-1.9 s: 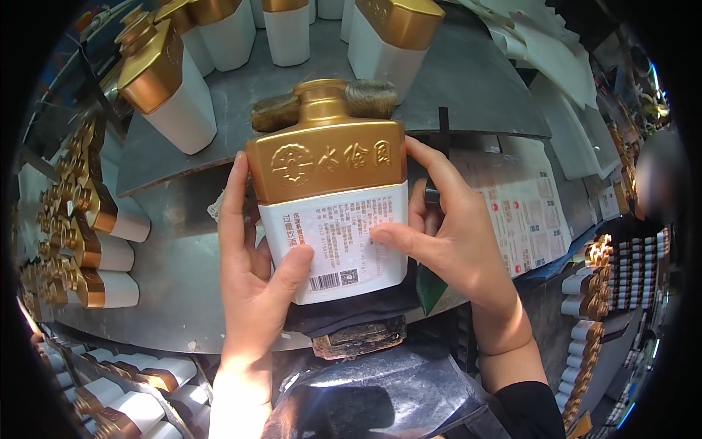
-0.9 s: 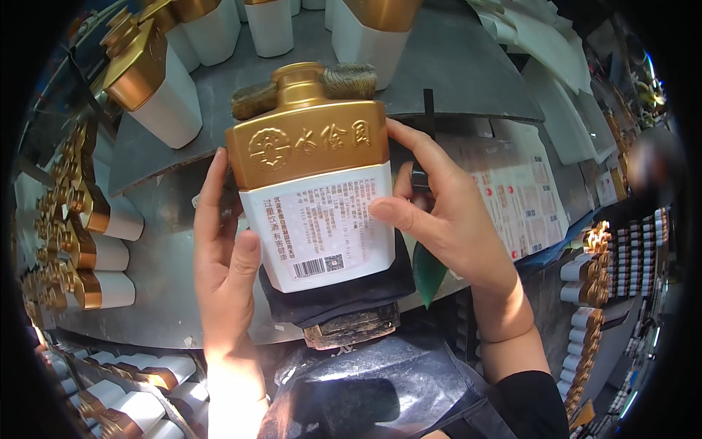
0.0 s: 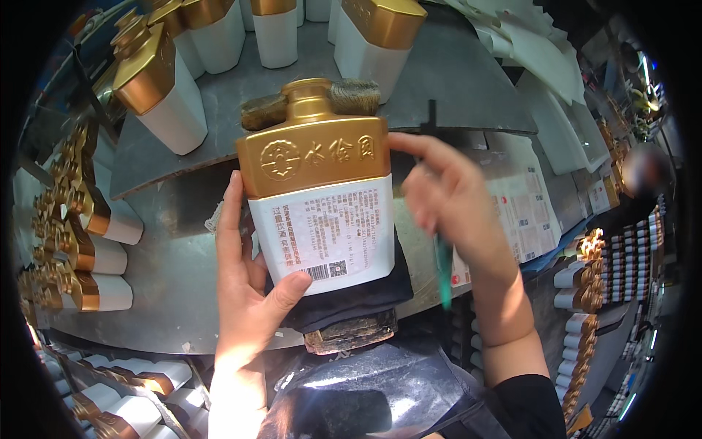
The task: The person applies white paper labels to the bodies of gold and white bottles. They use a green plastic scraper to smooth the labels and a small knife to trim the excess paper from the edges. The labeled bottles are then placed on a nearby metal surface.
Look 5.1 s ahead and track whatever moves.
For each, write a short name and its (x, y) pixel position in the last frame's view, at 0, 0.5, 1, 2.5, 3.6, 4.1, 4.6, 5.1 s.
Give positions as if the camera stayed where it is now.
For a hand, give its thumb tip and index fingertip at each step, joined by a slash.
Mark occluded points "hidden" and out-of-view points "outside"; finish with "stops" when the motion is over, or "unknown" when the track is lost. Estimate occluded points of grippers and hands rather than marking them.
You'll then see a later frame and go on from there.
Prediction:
green scraper with metal blade: (443, 263) (362, 154) (290, 231) (376, 216) (446, 325) (510, 237) (484, 176) (516, 229)
front label with red logo: hidden hidden hidden hidden hidden (484, 185) (460, 170) (499, 177)
left hand: (317, 270)/(235, 174) (311, 265)/(250, 182) (235, 271)/(233, 215) (260, 294)/(215, 210) (295, 293)/(307, 238) (222, 278)/(185, 229) (177, 282)/(162, 247) (338, 304)/(355, 276)
right hand: (411, 170)/(396, 138) (382, 186)/(364, 146) (323, 236)/(311, 222) (385, 285)/(378, 268) (419, 285)/(416, 250) (500, 206)/(494, 190) (459, 164)/(457, 152) (513, 186)/(517, 187)

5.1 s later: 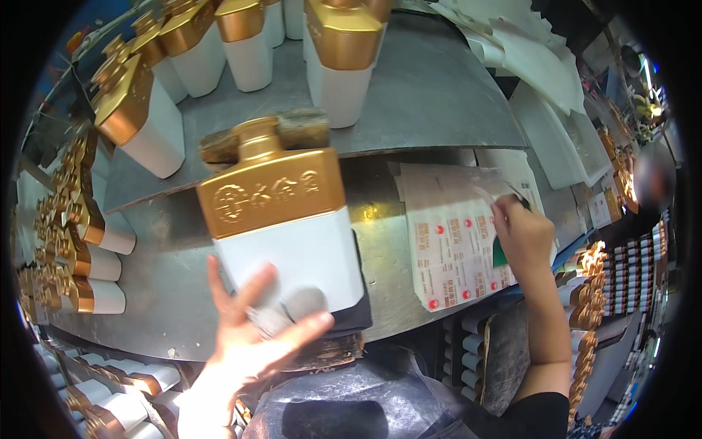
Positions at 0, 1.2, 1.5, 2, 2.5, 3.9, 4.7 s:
gold and white bottle: (280, 223) (284, 220) (287, 218) (290, 218) (289, 211) stops
green scraper with metal blade: (500, 252) (382, 326) (377, 333) (359, 332) stops
front label with red logo: (483, 198) (290, 264) (293, 262) (295, 257) stops
left hand: (302, 325)/(309, 302) (264, 274)/(230, 211) (266, 282)/(259, 237) (269, 273)/(296, 242) (258, 287)/(300, 252) (268, 279)/(305, 254) (264, 276)/(306, 248)
right hand: (498, 207)/(502, 208) (332, 270)/(361, 182) (350, 275)/(367, 204) (335, 353)/(315, 329) (333, 352)/(311, 326) (329, 355)/(305, 318) (324, 348)/(307, 325)

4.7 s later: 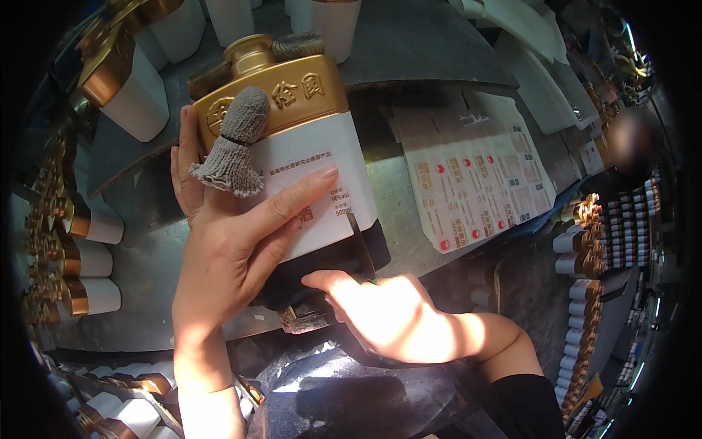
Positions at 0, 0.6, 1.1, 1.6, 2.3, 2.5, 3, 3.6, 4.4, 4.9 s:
gold and white bottle: (285, 143) (282, 149) (283, 148) (280, 149) (282, 148) (279, 149) (278, 150) (278, 149) (264, 154) (264, 154)
green scraper with metal blade: (371, 277) (430, 266) (417, 257) (412, 255) (418, 253) (425, 253) (402, 161) (333, 283) (201, 158) (321, 129)
front label with red logo: (298, 189) (296, 196) (295, 202) (294, 202) (293, 199) (292, 202) stops
left hand: (264, 222)/(309, 180) (235, 221)/(196, 149) (266, 226)/(198, 147) (273, 226)/(202, 146) (279, 225)/(202, 143) (267, 230)/(199, 148) (279, 235)/(215, 149) (280, 227)/(206, 147) (183, 233)/(178, 182) (169, 227)/(170, 192)
right hand: (339, 303)/(317, 277) (380, 191)/(390, 177) (341, 194)/(381, 173) (337, 191)/(380, 171) (340, 195)/(376, 171) (342, 186)/(373, 170) (400, 149)/(392, 80) (366, 267)/(349, 257) (246, 199)/(233, 185) (288, 251)/(304, 231)

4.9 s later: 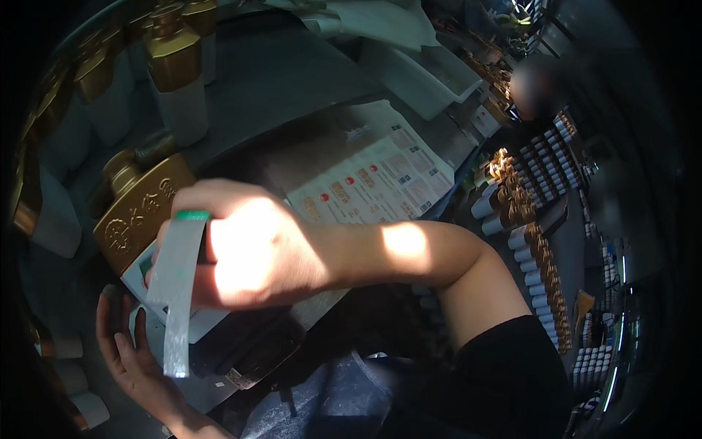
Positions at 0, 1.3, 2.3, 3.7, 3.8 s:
gold and white bottle: (154, 244) (155, 281) (167, 244) stops
green scraper with metal blade: (186, 222) (349, 166) (413, 273) (233, 206) (232, 206)
small neck label: hidden hidden (296, 251) (137, 188) (137, 189)
left hand: (112, 330)/(102, 298) (95, 331)/(83, 305) (187, 262)/(223, 234) (118, 202)/(109, 209) (119, 202)/(109, 209)
right hand: (197, 328)/(202, 309) (304, 150)/(303, 144) (299, 200)/(299, 234) (151, 171)/(168, 170) (150, 171)/(168, 171)

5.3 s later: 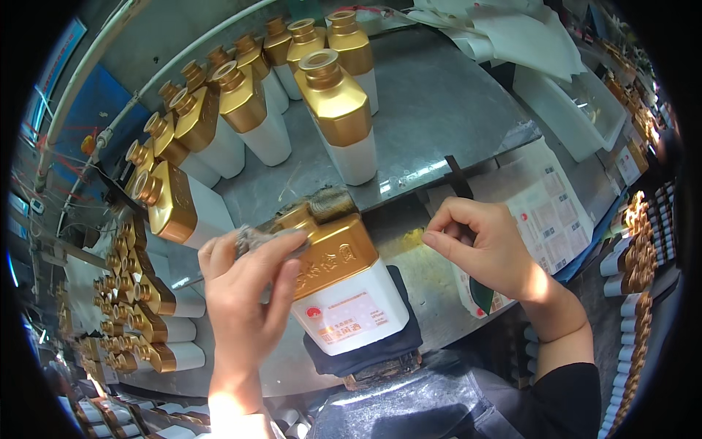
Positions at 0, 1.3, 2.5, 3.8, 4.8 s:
gold and white bottle: (338, 281) (359, 343) hidden hidden hidden
gold and white bottle: (184, 209) hidden hidden (294, 317) (313, 304)
green scraper with metal blade: (482, 292) (425, 319) (627, 321) (514, 334) (560, 220)
front label with red logo: (347, 316) (362, 346) hidden hidden hidden
left hand: (296, 262)/(296, 242) (269, 269)/(271, 220) (417, 253)/(413, 224) (230, 317)/(267, 281) (224, 295)/(218, 281)
right hand: (431, 239)/(439, 237) (338, 339)/(336, 310) (646, 286)/(643, 285) (487, 295)/(477, 309) (550, 194)/(540, 188)

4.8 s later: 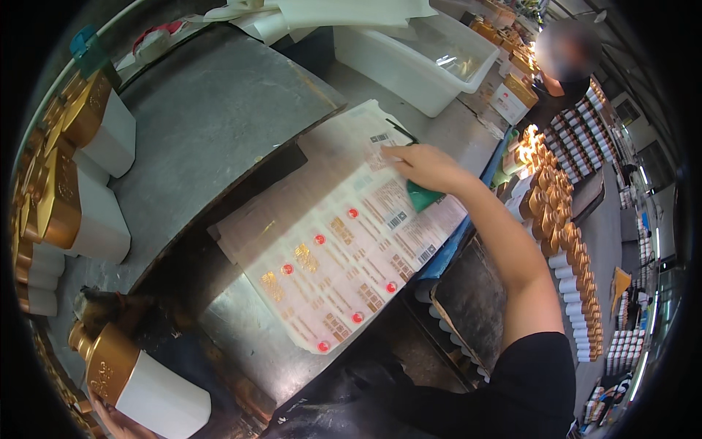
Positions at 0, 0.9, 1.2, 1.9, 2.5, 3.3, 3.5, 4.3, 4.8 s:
gold and white bottle: (140, 384) (108, 363) (108, 363) (108, 363) (108, 363) (144, 358) (145, 359) (146, 360) (149, 352)
green scraper with metal blade: (422, 194) (370, 126) (393, 152) (451, 153) (382, 140) (433, 139) (413, 228) (225, 415) (228, 416)
back label with barcode: (375, 151) (345, 145) (340, 147) (337, 144) (336, 142) (402, 121) (365, 191) (156, 410) (157, 398)
sheet of printed labels: (346, 241) (346, 241) (337, 247) (367, 241) (352, 242) stops
left hand: (97, 385)/(93, 370) (99, 420)/(80, 391) (175, 403)/(190, 352) (301, 200)/(304, 163) (304, 184)/(279, 172) (146, 399)/(112, 362) (221, 418)/(211, 416) (145, 408)/(94, 369) (155, 414)/(101, 365)
right hand: (399, 167)/(385, 164) (342, 132)/(336, 115) (369, 135)/(360, 125) (435, 181)/(432, 171) (355, 127)/(341, 107) (415, 105)/(422, 101) (378, 175)/(386, 171) (152, 369)/(146, 326) (167, 389)/(148, 318)

